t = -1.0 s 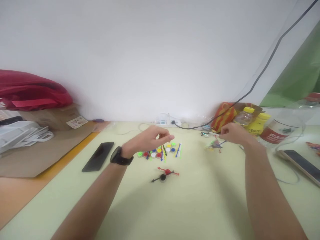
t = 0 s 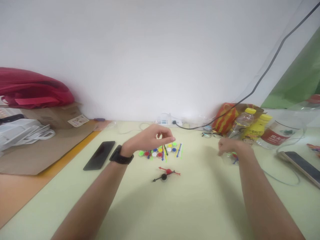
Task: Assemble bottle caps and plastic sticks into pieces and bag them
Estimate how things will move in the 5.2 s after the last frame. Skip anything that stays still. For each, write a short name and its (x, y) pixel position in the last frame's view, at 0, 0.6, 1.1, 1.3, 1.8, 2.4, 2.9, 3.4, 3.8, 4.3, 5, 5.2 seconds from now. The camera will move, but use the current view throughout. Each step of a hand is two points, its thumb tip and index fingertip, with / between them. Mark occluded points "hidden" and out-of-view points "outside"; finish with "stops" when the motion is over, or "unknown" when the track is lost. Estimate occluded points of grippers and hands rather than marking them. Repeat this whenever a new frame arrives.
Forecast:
red cap-and-arrow piece: (169, 171) (167, 174) (182, 187) stops
white round cap: hidden hidden hidden (169, 149) (169, 149) (170, 148) (172, 144) (168, 148) (165, 154) (168, 158) (170, 163) (170, 163)
white plastic arrow stick: hidden hidden hidden hidden hidden hidden hidden hidden (185, 141) (167, 165) (172, 164) (174, 163)
left hand: (175, 140)/(172, 145) (174, 141)/(171, 146) (167, 147)/(168, 149) (169, 151)/(168, 150) (170, 151)/(170, 149) (171, 152)/(172, 149) (175, 147)/(176, 145) (173, 155)/(174, 149) (168, 157)/(168, 151) (172, 167)/(173, 156) (174, 167)/(178, 165) (173, 166)/(175, 160)
right hand: (221, 154)/(222, 150) (171, 184)/(169, 180) (180, 162)/(177, 162) (184, 149)/(182, 150) (183, 150)/(180, 151) (185, 150)/(183, 152) (186, 150)/(186, 152) (185, 148)/(182, 150) (186, 144)/(187, 145) (176, 161)/(177, 166) (177, 164)/(175, 165) (177, 165)/(175, 167)

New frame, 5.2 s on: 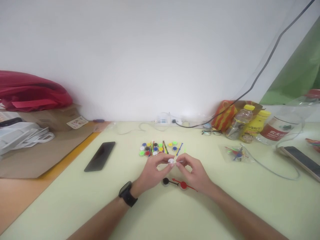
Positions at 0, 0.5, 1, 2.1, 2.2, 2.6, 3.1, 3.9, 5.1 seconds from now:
white round cap: (171, 161) (172, 162) (174, 160) (163, 148) (161, 147) (159, 146) (164, 149) (167, 150) hidden
white plastic arrow stick: (174, 161) (175, 163) (176, 166) (163, 149) (162, 149) (160, 148) (162, 152) (166, 152) hidden
blue plastic arrow stick: (179, 149) (179, 149) (179, 149) (179, 149) (179, 149) (179, 149) (179, 151) (184, 154) hidden
left hand: (174, 164)/(176, 158) (173, 165)/(174, 164) (174, 164)/(174, 159) (161, 148)/(163, 149) (159, 147)/(161, 148) (158, 146)/(160, 148) (162, 150)/(163, 149) (166, 155)/(164, 150) (185, 187)/(188, 162)
right hand: (178, 163)/(176, 165) (178, 164)/(178, 167) (183, 157)/(181, 152) (183, 155)/(187, 167) (181, 157)/(184, 166) (182, 161)/(178, 157) (181, 160)/(177, 153) (185, 156)/(183, 155) (180, 175)/(179, 175)

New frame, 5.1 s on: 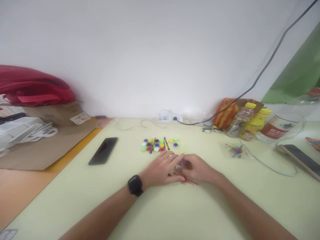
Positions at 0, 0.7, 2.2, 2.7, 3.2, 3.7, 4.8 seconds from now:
blue plastic arrow stick: hidden (186, 144) (181, 149) (185, 146) (184, 147) (184, 147) (177, 156)
blue round cap: (175, 145) (175, 145) (175, 145) (175, 145) (175, 145) (174, 159) (173, 156)
left hand: (185, 181)/(189, 157) (189, 194)/(198, 180) (173, 157)/(173, 160) (171, 156)/(171, 156) (169, 155)/(170, 154) (174, 163)/(175, 159) (177, 159)/(177, 156)
right hand: (180, 169)/(179, 170) (190, 147)/(184, 145) (187, 153)/(182, 152) (188, 150)/(182, 149) (188, 152)/(181, 151) (189, 150)/(187, 150) (180, 159)/(176, 159)

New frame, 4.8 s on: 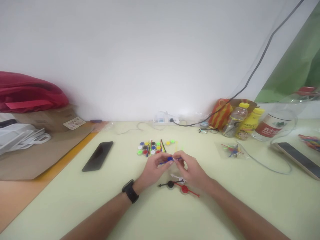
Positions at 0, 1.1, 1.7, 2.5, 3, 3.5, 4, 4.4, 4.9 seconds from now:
right hand: (176, 162)/(173, 162) (179, 155)/(176, 147) (185, 151)/(193, 171) (179, 154)/(177, 146) (183, 151)/(191, 170) (176, 157)/(179, 162) (177, 159)/(182, 164) (183, 152)/(187, 163) (182, 154)/(183, 166)

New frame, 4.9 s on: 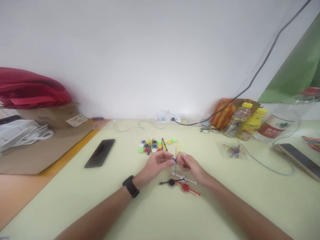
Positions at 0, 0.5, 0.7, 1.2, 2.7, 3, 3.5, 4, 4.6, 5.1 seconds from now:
red cap-and-arrow piece: (186, 188) (186, 188) (186, 188) (186, 188) (186, 188) (186, 188) (186, 188) (186, 188) (186, 188) (188, 201)
white round cap: (182, 178) (182, 178) (182, 178) (182, 178) (182, 178) (182, 178) (182, 178) (182, 178) (182, 178) (185, 190)
white plastic arrow stick: (183, 178) (183, 178) (183, 178) (183, 178) (183, 178) (183, 178) (183, 178) (183, 178) (183, 178) (186, 189)
blue plastic arrow stick: (175, 161) (176, 162) (175, 159) (174, 160) (175, 157) (175, 158) (175, 159) (171, 177) (181, 181) (180, 184)
blue round cap: (174, 161) (175, 160) (174, 159) (173, 157) (174, 157) (174, 157) (174, 158) (175, 167) (178, 179) (177, 182)
yellow plastic arrow stick: (178, 146) (178, 146) (178, 146) (178, 146) (178, 146) (178, 146) (178, 146) (178, 146) (177, 151) (177, 154)
left hand: (174, 162)/(174, 157) (174, 162)/(174, 158) (174, 160)/(173, 157) (173, 159)/(172, 155) (173, 159)/(173, 155) (173, 159)/(172, 155) (174, 161)/(173, 156) (175, 162)/(175, 159) (179, 170)/(179, 174) (187, 213)/(189, 187)
right hand: (183, 153)/(184, 165) (183, 154)/(182, 164) (182, 154)/(178, 144) (187, 149)/(186, 165) (178, 154)/(178, 150) (184, 151)/(193, 167) (175, 159)/(176, 160) (175, 177)/(178, 180) (178, 160)/(174, 154) (181, 157)/(173, 153)

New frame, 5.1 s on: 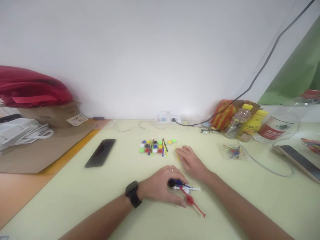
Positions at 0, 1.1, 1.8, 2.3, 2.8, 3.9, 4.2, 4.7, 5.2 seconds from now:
red cap-and-arrow piece: (190, 200) (194, 197) (200, 196) stops
yellow plastic arrow stick: (178, 155) (182, 154) (178, 150) (178, 154) (175, 162) (169, 162) (170, 164) (174, 162) (174, 164)
yellow round cap: (170, 142) (170, 142) (170, 142) (170, 142) (170, 163) (173, 161) (173, 160) (172, 161) (175, 160)
left hand: (188, 213)/(189, 188) (193, 211)/(199, 192) (197, 220)/(204, 203) (174, 165)/(179, 161) (172, 165)/(173, 164) (177, 166)/(178, 162) (176, 165)/(177, 162) stops
right hand: (182, 158)/(174, 153) (186, 153)/(181, 155) (181, 156)/(174, 148) (181, 156)/(175, 151) (184, 161)/(183, 166) (178, 166)/(179, 166) (179, 165)/(179, 166) (178, 164)/(177, 163) (179, 157)/(178, 151)

